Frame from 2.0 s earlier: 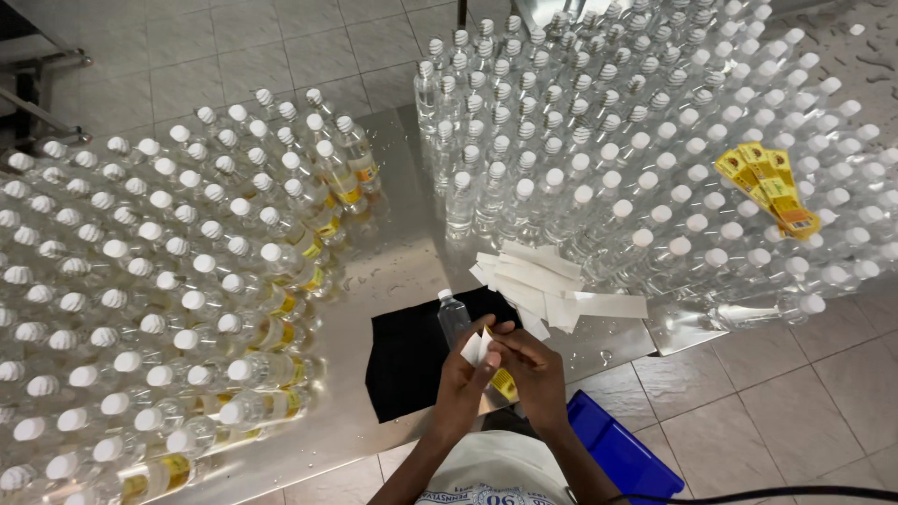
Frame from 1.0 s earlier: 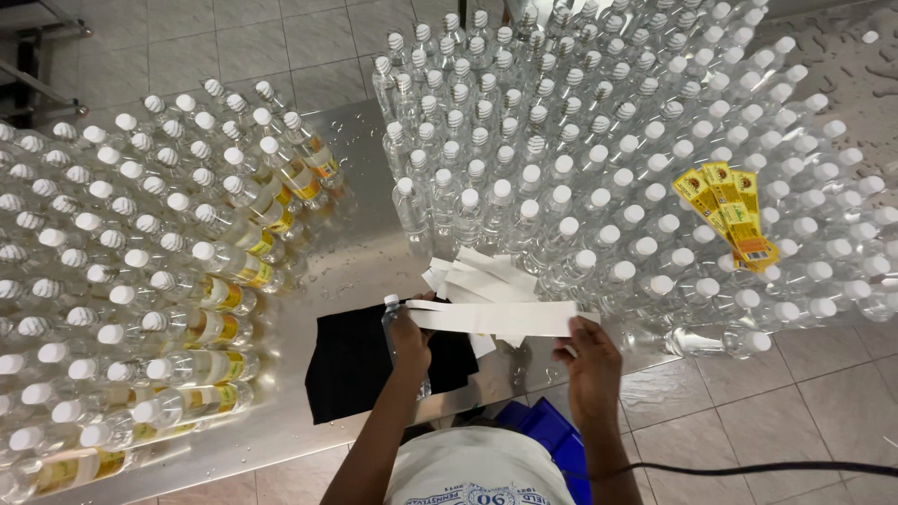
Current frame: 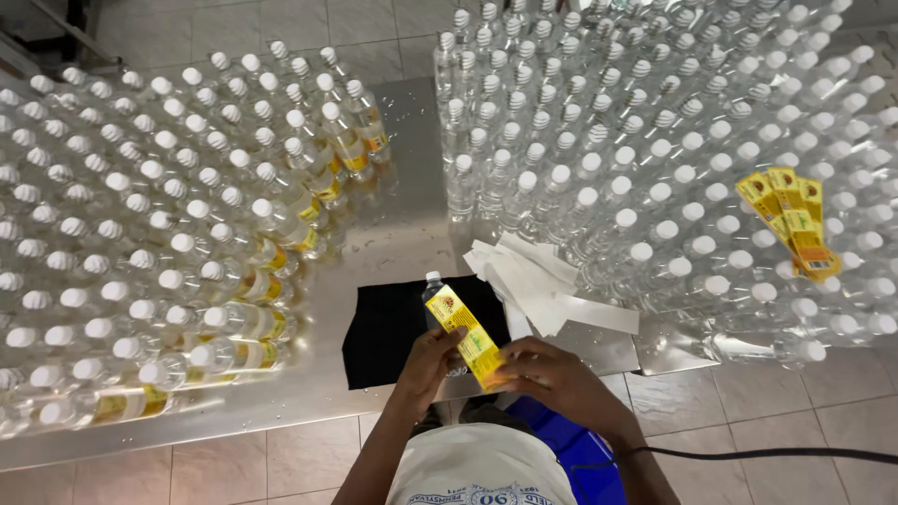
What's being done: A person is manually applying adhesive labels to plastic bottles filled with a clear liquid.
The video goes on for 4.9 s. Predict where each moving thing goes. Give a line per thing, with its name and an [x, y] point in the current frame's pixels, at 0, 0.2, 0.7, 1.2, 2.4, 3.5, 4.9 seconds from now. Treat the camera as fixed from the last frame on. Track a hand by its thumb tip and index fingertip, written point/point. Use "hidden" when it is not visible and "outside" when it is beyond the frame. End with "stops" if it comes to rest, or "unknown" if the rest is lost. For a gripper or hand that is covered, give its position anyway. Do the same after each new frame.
clear plastic bottle with white cap: [443, 317] [443, 317] [443, 317] [443, 317] [443, 317] [357, 326] [284, 267]
yellow adhesive label: [467, 337] [449, 330] [455, 343] [451, 347] [452, 350] [401, 338] [297, 271]
left hand: [464, 331]/[466, 332] [438, 320]/[433, 339] [436, 345]/[427, 345] [441, 350]/[433, 355] [442, 357]/[424, 355] [402, 347]/[386, 322] [314, 271]/[280, 275]
right hand: [506, 384]/[493, 379] [547, 337]/[545, 319] [463, 347]/[465, 350] [461, 343]/[468, 355] [461, 346]/[471, 350] [384, 376]/[442, 313] [624, 329]/[641, 320]

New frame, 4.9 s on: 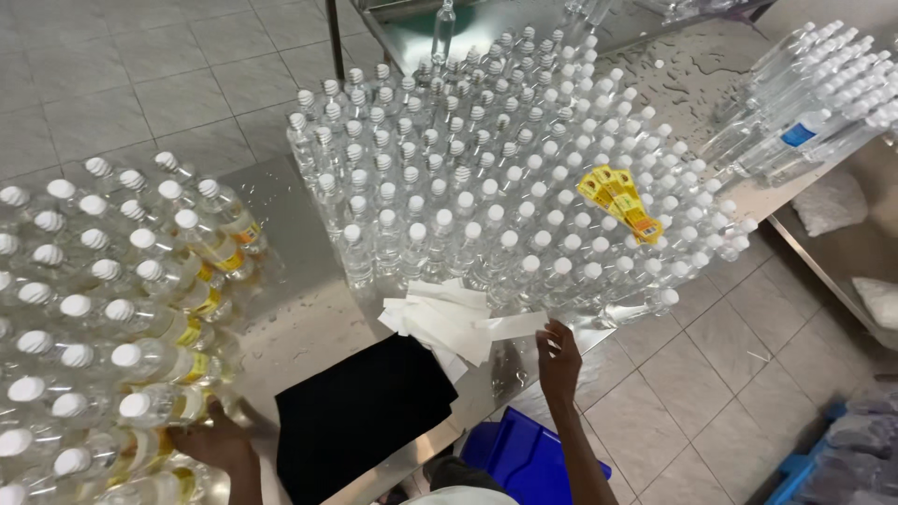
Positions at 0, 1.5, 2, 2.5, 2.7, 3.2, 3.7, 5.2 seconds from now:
yellow adhesive label: hidden hidden [598, 201] [606, 190] [480, 272] [400, 340] [385, 386] [381, 406]
bunch of yellow labels: [620, 202] [620, 202] [602, 195] [628, 193] [619, 207] stops
left hand: [211, 397]/[168, 419] [376, 400]/[342, 393] unknown
right hand: [540, 334]/[549, 320] [385, 367]/[398, 356] [610, 210]/[624, 203] [610, 210]/[610, 202] [529, 278]/[517, 262] [413, 367]/[408, 330] [393, 407]/[387, 369] [375, 438]/[366, 409]

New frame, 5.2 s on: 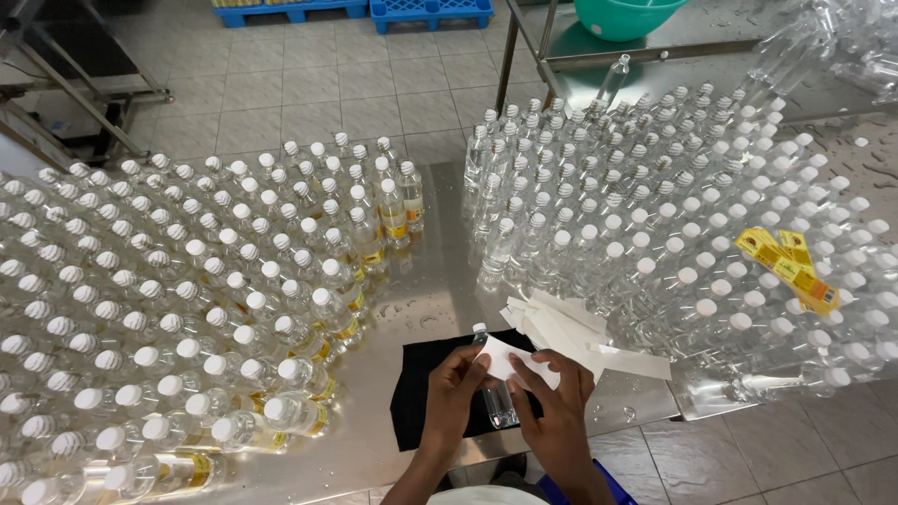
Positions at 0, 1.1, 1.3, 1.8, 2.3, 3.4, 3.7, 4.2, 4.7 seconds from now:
yellow adhesive label: [516, 363] [536, 361] [559, 384] [577, 355] [608, 379] [601, 353] [545, 306] [487, 343] [489, 388]
left hand: [486, 358]/[494, 351] [516, 345]/[518, 331] [552, 349]/[551, 329] [577, 351]/[571, 330] [583, 337]/[592, 341] [604, 360]/[597, 342] [535, 356]/[524, 338] [477, 355]/[481, 358] [482, 393]/[481, 409]
right hand: [506, 387]/[505, 359] [590, 379]/[580, 382] [599, 353]/[588, 348] [591, 342]/[578, 343] [606, 346]/[595, 341] [627, 335]/[617, 339] [559, 345]/[549, 346] [501, 402]/[496, 406] [510, 388]/[511, 393]

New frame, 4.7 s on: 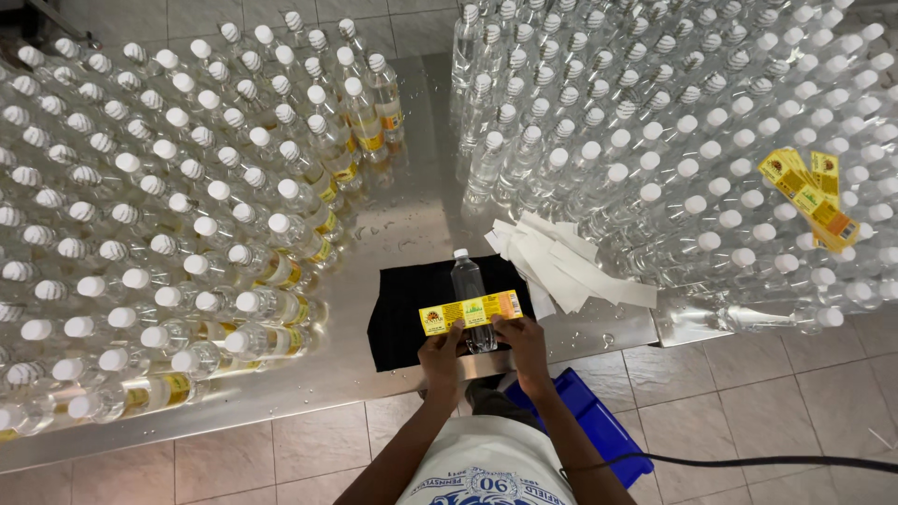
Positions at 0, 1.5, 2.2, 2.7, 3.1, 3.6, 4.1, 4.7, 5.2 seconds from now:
clear plastic bottle with white cap: [471, 297] [471, 297] [471, 297] [455, 272] [411, 296] [392, 322] [315, 293] [289, 279] hidden
yellow adhesive label: [470, 311] [474, 325] [487, 318] [484, 300] [454, 302] [409, 333] [354, 304] [307, 279] hidden
left hand: [462, 317]/[462, 331] [468, 328]/[467, 343] [454, 338]/[428, 322] [495, 310]/[461, 284] [470, 317]/[446, 286] [428, 336]/[398, 305] [345, 293]/[294, 299] [304, 290]/[293, 283] [373, 300]/[363, 294]
right hand: [492, 313]/[493, 316] [494, 323]/[496, 330] [479, 328]/[506, 319] [470, 327]/[507, 297] [458, 343]/[489, 303] [409, 356]/[403, 287] [530, 310]/[538, 279] [681, 281]/[720, 281] [658, 288]/[707, 287]

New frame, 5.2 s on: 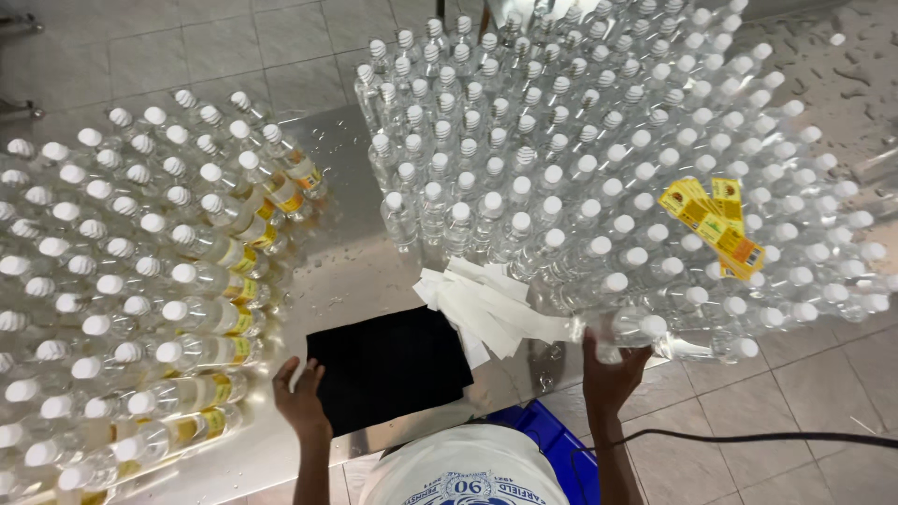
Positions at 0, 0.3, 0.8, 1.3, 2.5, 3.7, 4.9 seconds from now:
clear plastic bottle with white cap: [616, 328] [431, 357] [398, 361] stops
yellow adhesive label: hidden hidden hidden [692, 216] [402, 355] [354, 420] [430, 357]
left hand: [304, 370]/[294, 365] [383, 368]/[375, 355] [393, 370]/[370, 358] [380, 363]/[355, 356] [357, 341]/[364, 323] [330, 389]/[338, 370] [403, 407]/[390, 357]
right hand: [584, 332]/[632, 326] [422, 358]/[443, 342] [531, 304]/[528, 296] [698, 248]/[712, 216] [424, 368]/[419, 339] [367, 400]/[367, 373] [434, 364]/[440, 349]

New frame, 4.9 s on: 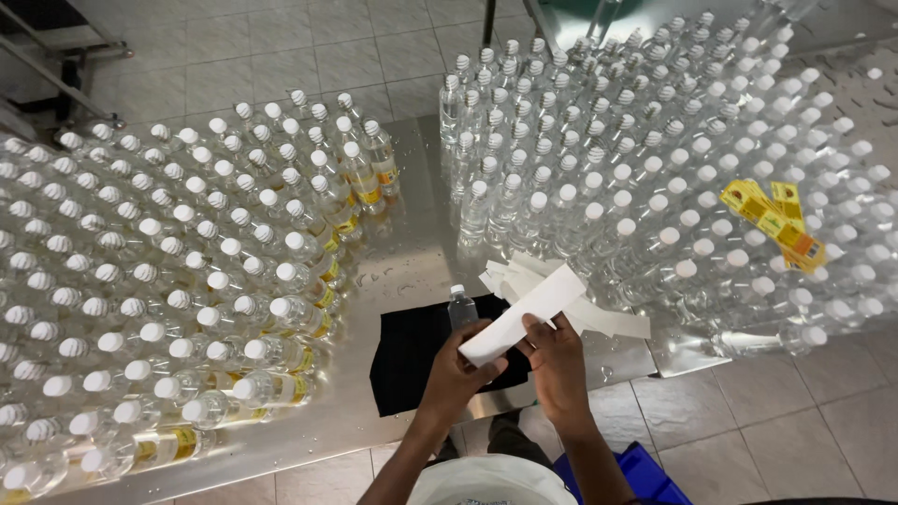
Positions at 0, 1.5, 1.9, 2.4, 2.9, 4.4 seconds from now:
yellow adhesive label: [522, 316] [562, 307] [526, 309] [430, 336] [444, 347] [549, 310]
left hand: [499, 357]/[481, 318] [543, 311]/[545, 303] [507, 321]/[505, 313] [412, 320]/[410, 307] [402, 338]/[410, 329] [433, 284]/[446, 279]
right hand: [527, 321]/[530, 310] [564, 313]/[552, 293] [545, 304]/[543, 306] [513, 333]/[503, 324] [464, 329]/[462, 326] [634, 325]/[635, 324]

